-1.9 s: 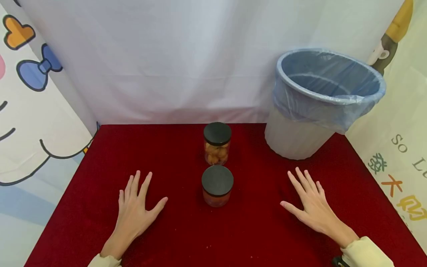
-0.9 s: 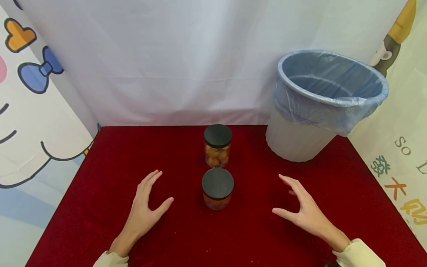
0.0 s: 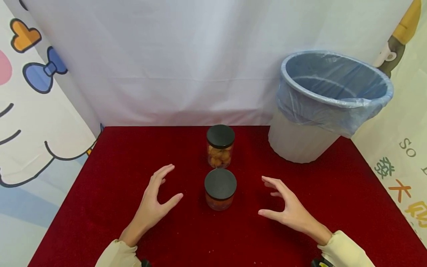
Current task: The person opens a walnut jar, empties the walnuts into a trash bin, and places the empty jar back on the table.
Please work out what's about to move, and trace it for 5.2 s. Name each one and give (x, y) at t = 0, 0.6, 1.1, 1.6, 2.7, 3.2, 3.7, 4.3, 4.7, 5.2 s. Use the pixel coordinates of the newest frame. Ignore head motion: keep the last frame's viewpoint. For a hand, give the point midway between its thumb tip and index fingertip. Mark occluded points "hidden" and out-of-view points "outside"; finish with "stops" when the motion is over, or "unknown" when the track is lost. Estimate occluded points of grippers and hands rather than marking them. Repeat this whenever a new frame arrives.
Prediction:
clear plastic jar of walnuts: (220, 202) (220, 202) (220, 202) (220, 202) (222, 202) (229, 200) (235, 198) stops
round black jar lid: (220, 183) (220, 183) (220, 183) (220, 183) (219, 184) (220, 184) (221, 187) (219, 192) (217, 197) (216, 198)
left hand: (178, 177) (185, 177) (192, 176) (200, 174) (209, 173) (214, 175) (223, 183) (225, 191) (224, 196) (222, 196)
right hand: (255, 189) (247, 188) (238, 187) (228, 186) (216, 187) (221, 188) (226, 189) (226, 191) (227, 192) (227, 194)

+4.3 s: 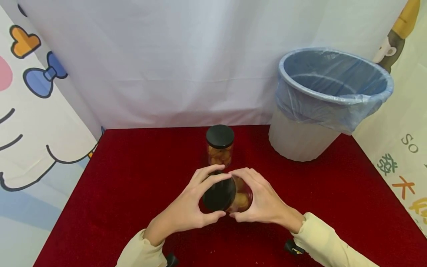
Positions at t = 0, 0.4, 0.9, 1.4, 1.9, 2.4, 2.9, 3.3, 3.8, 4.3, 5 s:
round black jar lid: (218, 192) (217, 197) (215, 199) (215, 198) (215, 200) (214, 199) (211, 197) (212, 195) (215, 200) (214, 203) (213, 205)
left hand: (225, 191) (224, 196) (222, 197) (222, 196) (222, 197) (221, 196) (219, 192) (219, 186) (215, 203) (214, 205) (215, 198)
right hand: (226, 191) (227, 192) (227, 195) (227, 194) (227, 196) (225, 198) (224, 197) (224, 195) (226, 197) (225, 201) (225, 201)

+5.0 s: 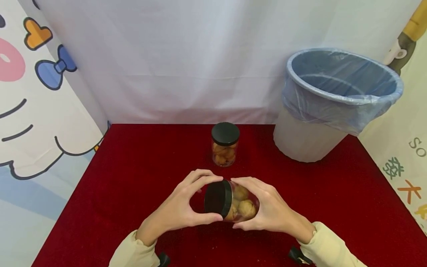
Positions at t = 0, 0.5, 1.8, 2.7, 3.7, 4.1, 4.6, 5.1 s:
left hand: (219, 194) (218, 198) (221, 202) (221, 194) (217, 206) (217, 208) (219, 205) (220, 199)

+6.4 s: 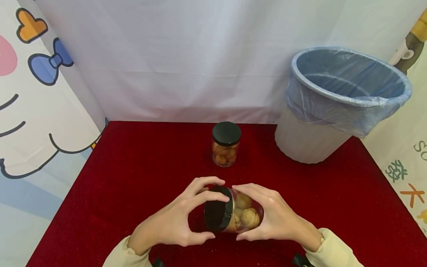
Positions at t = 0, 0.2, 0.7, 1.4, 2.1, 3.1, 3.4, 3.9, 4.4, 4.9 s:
round black jar lid: (218, 209) (218, 209) (218, 209) (218, 209) (219, 209) (219, 208) (218, 209) (213, 209) (207, 208) (200, 207)
left hand: (218, 212) (218, 214) (220, 210) (222, 202) (221, 206) (222, 208) (223, 206) (221, 206) (216, 205) (210, 204)

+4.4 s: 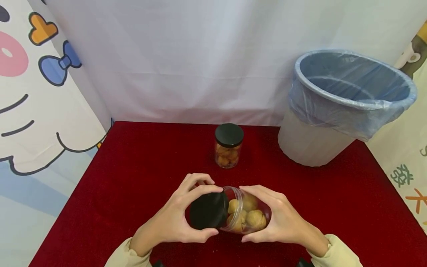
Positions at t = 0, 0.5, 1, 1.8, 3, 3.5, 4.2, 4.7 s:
round black jar lid: (208, 208) (201, 208) (198, 209) (192, 211) (186, 206) (184, 204) (182, 202) (181, 202)
left hand: (218, 206) (211, 205) (209, 205) (203, 206) (197, 201) (195, 199) (193, 197) (191, 197)
right hand: (235, 208) (235, 209) (237, 210) (240, 212) (243, 214) (243, 213) stops

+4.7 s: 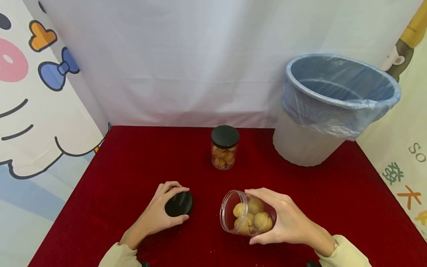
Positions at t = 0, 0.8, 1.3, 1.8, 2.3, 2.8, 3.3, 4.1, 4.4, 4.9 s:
clear plastic jar of walnuts: (249, 213) (252, 211) (255, 211) (258, 209) (263, 204) (270, 198) (277, 193) (295, 177) (300, 173) (315, 163)
left hand: (188, 198) (187, 199) (186, 199) (186, 199) (186, 191) (187, 186) (190, 177) (203, 161) (207, 152) (216, 136)
right hand: (242, 211) (245, 209) (247, 210) (250, 207) (255, 203) (262, 197) (270, 192) (286, 178) (292, 174) (305, 165)

